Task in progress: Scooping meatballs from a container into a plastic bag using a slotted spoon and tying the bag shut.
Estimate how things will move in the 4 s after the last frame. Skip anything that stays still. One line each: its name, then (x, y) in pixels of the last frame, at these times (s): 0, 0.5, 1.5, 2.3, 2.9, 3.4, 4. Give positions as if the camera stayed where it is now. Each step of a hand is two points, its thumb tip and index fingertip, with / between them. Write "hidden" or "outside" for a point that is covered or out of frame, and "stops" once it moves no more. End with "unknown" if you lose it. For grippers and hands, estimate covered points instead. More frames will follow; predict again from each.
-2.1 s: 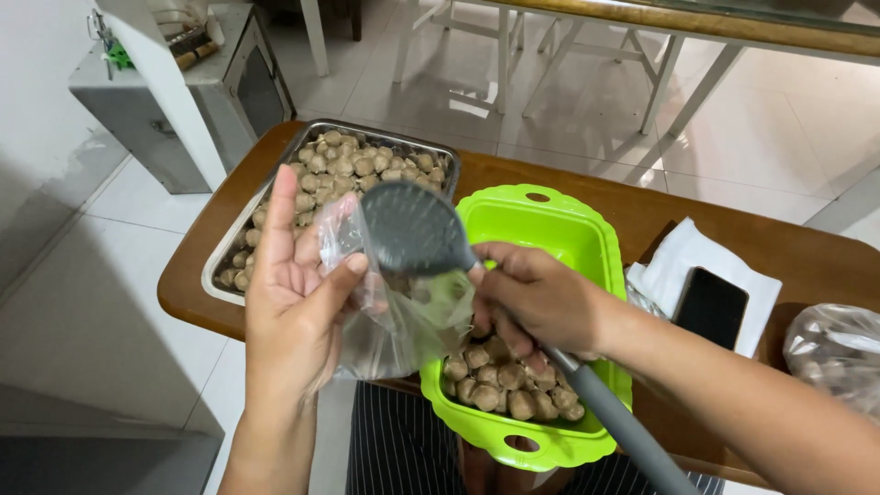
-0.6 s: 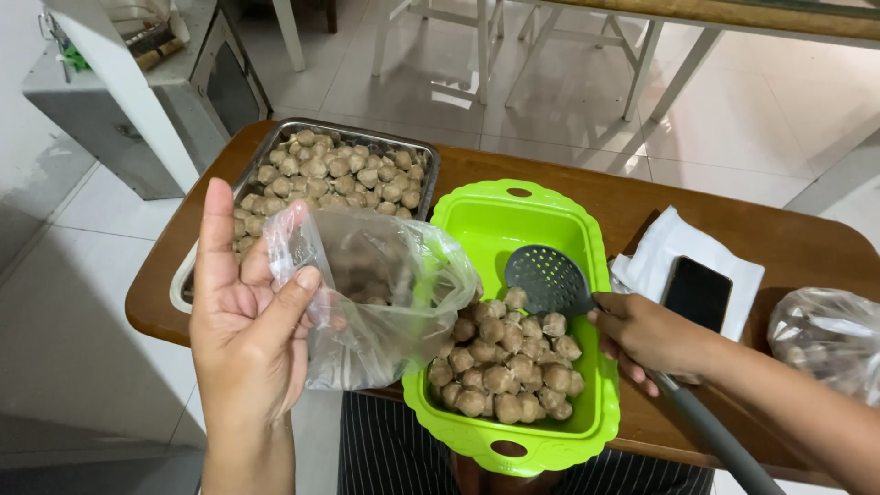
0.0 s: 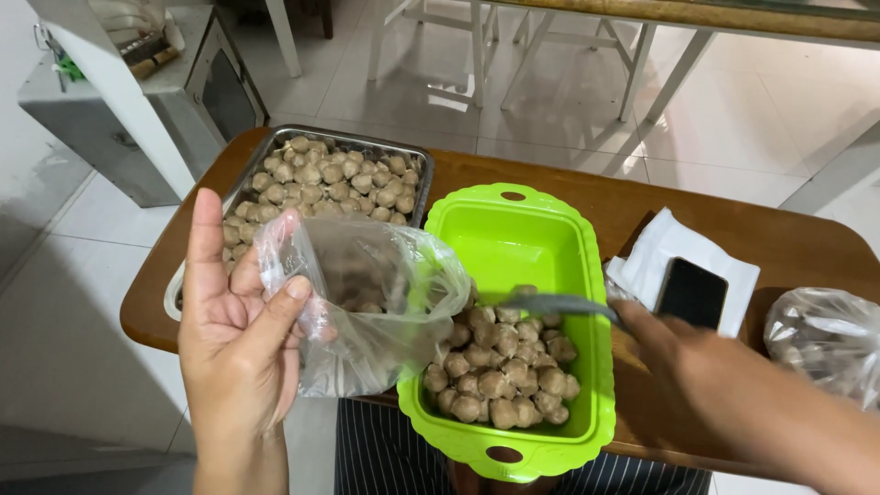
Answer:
gray slotted spoon: (653, 344) (637, 337) (599, 328) (553, 291) (639, 332) (592, 427) (619, 336)
scoop of meatballs: hidden hidden (495, 294) (406, 231) hidden hidden hidden
left hand: (298, 288)/(200, 199) (298, 291)/(198, 203) (303, 286)/(205, 198) (310, 285)/(228, 194) (273, 274)/(183, 202) (286, 272)/(196, 200) (290, 274)/(200, 198)
right hand: (679, 385)/(615, 306) (601, 324)/(587, 289) (552, 298)/(556, 320) (501, 249)/(471, 239) (597, 320)/(572, 260) (613, 442)/(561, 373) (616, 345)/(583, 278)

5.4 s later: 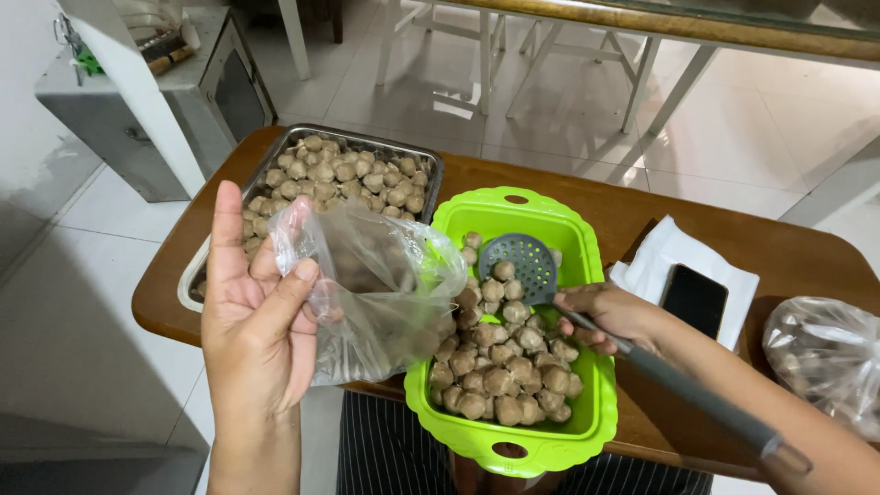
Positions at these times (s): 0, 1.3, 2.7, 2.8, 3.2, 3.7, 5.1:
gray slotted spoon: (605, 334) (648, 348) (568, 302) (567, 305) (589, 315) (622, 311) (610, 378)
scoop of meatballs: (503, 283) (523, 293) hidden hidden hidden hidden hidden
scoop of meatballs: hidden hidden hidden hidden (497, 285) (498, 239) hidden
right hand: (559, 301)/(558, 316) (593, 319)/(602, 332) (542, 278)/(528, 235) (532, 267)/(529, 240) (543, 287)/(545, 304) (564, 275)/(569, 304) (608, 390)/(570, 329)

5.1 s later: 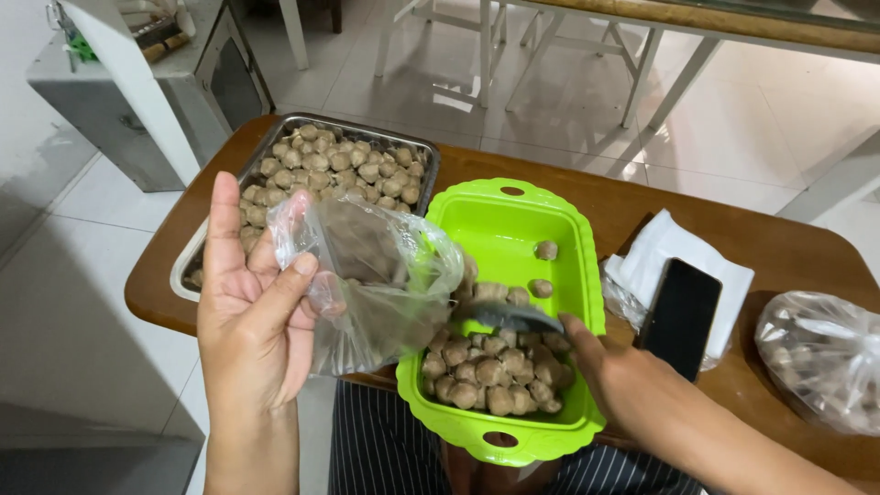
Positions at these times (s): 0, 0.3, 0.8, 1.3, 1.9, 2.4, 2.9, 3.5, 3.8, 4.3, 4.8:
gray slotted spoon: (605, 371) (620, 330) (586, 301) (598, 346) (574, 329) (608, 296) (583, 294) (605, 316) (614, 316) (639, 304) (508, 316)
scoop of meatballs: hidden hidden hidden hidden hidden hidden hidden (493, 281) (496, 261) (500, 222) hidden
right hand: (603, 383)/(566, 322) (579, 299)/(574, 260) (551, 260)/(549, 230) (628, 343)/(559, 296) (584, 334)/(535, 278) (577, 258)/(573, 227) (541, 262)/(532, 262) (549, 291)/(541, 304) (554, 282)/(568, 301) (569, 253)/(583, 285) (453, 256)/(417, 236)

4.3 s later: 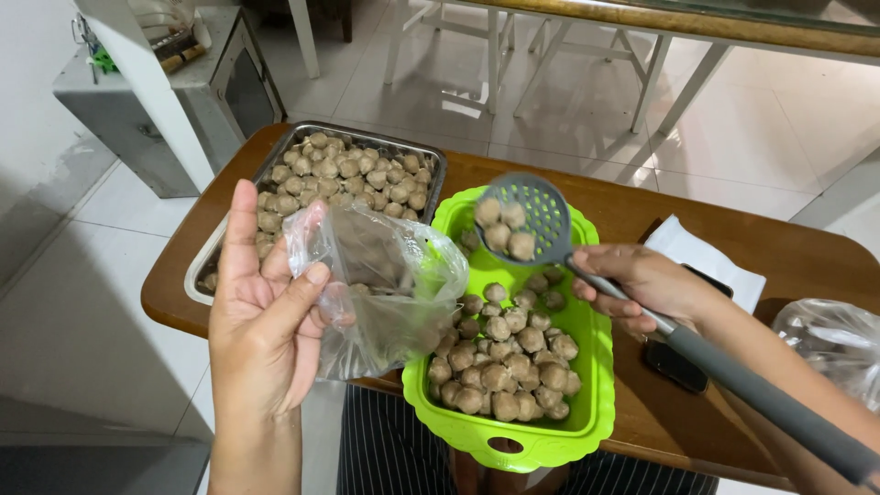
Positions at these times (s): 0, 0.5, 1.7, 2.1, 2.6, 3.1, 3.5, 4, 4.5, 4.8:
gray slotted spoon: (643, 311) (510, 321) (596, 306) (614, 299) (549, 286) (606, 316) (593, 329) (613, 324) (555, 295) (510, 319)
single meatball: hidden hidden (478, 257) (490, 230) hidden hidden hidden hidden hidden hidden
scoop of meatballs: hidden hidden hidden hidden hidden hidden (484, 295) (496, 278) (421, 217) hidden
right hand: (574, 259)/(588, 292) (455, 262)/(421, 243) (545, 277)/(549, 294) (554, 255)/(559, 281) (502, 237)/(479, 208) (563, 289)/(547, 280) (539, 304)/(550, 321) (554, 292)/(559, 305) (496, 250)/(474, 255) (458, 262)/(429, 245)

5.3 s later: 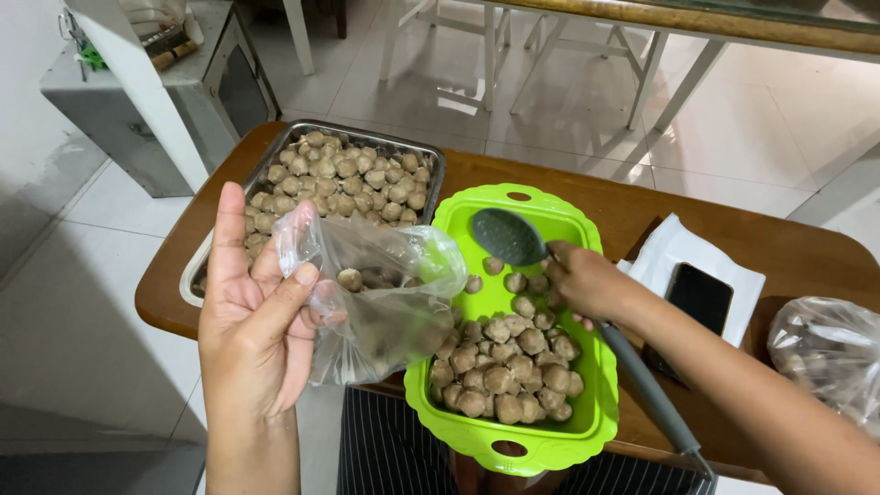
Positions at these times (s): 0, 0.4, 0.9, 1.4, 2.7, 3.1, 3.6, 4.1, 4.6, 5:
gray slotted spoon: (584, 302) (587, 332) (601, 319) (557, 300) (617, 330) (579, 326) (600, 313) (558, 294) (590, 284) (621, 309)
scoop of meatballs: hidden hidden (470, 276) (403, 217) hidden hidden hidden hidden hidden hidden
scoop of meatballs: hidden hidden hidden hidden hidden (469, 292) (480, 262) (411, 213) hidden hidden
right hand: (545, 265)/(535, 267) (531, 306)/(524, 311) (544, 292)/(534, 298) (498, 250)/(477, 264) (571, 301)/(556, 297) (526, 301)/(529, 317) (545, 287)/(543, 297) (498, 247)/(477, 254) (544, 233)/(528, 224) (610, 286)/(583, 239)

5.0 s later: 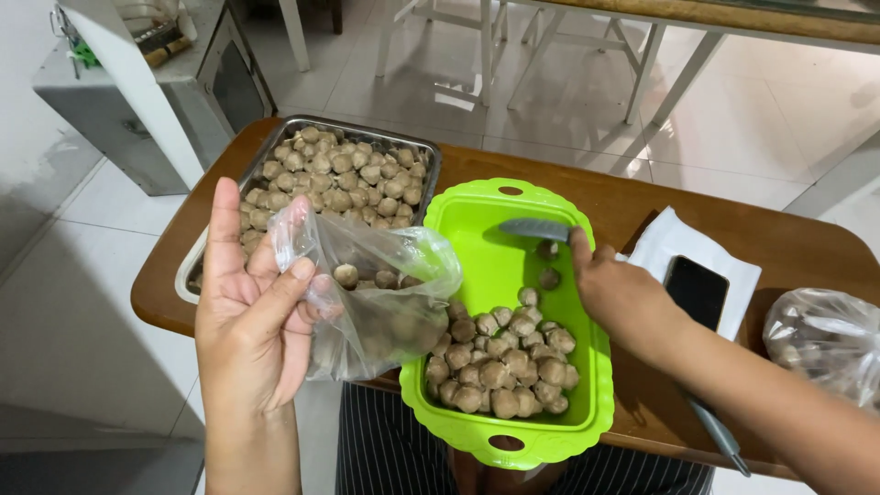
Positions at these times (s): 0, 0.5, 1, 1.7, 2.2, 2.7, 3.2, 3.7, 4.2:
gray slotted spoon: (619, 305) (639, 323) (631, 346) (630, 333) (517, 321) (597, 292) (600, 336) (609, 345) (613, 328)
scoop of meatballs: hidden hidden (510, 299) (498, 276) (355, 259) hidden hidden hidden hidden
scoop of meatballs: hidden hidden hidden hidden hidden hidden hidden (493, 311) (489, 269)
right hand: (608, 282)/(581, 235) (588, 287)/(581, 272) (578, 314)/(563, 315) (571, 297)/(583, 325) (466, 265)/(432, 260) (549, 252)/(539, 238) (556, 333)/(540, 285) (554, 317)/(548, 333) (556, 294)/(565, 316)

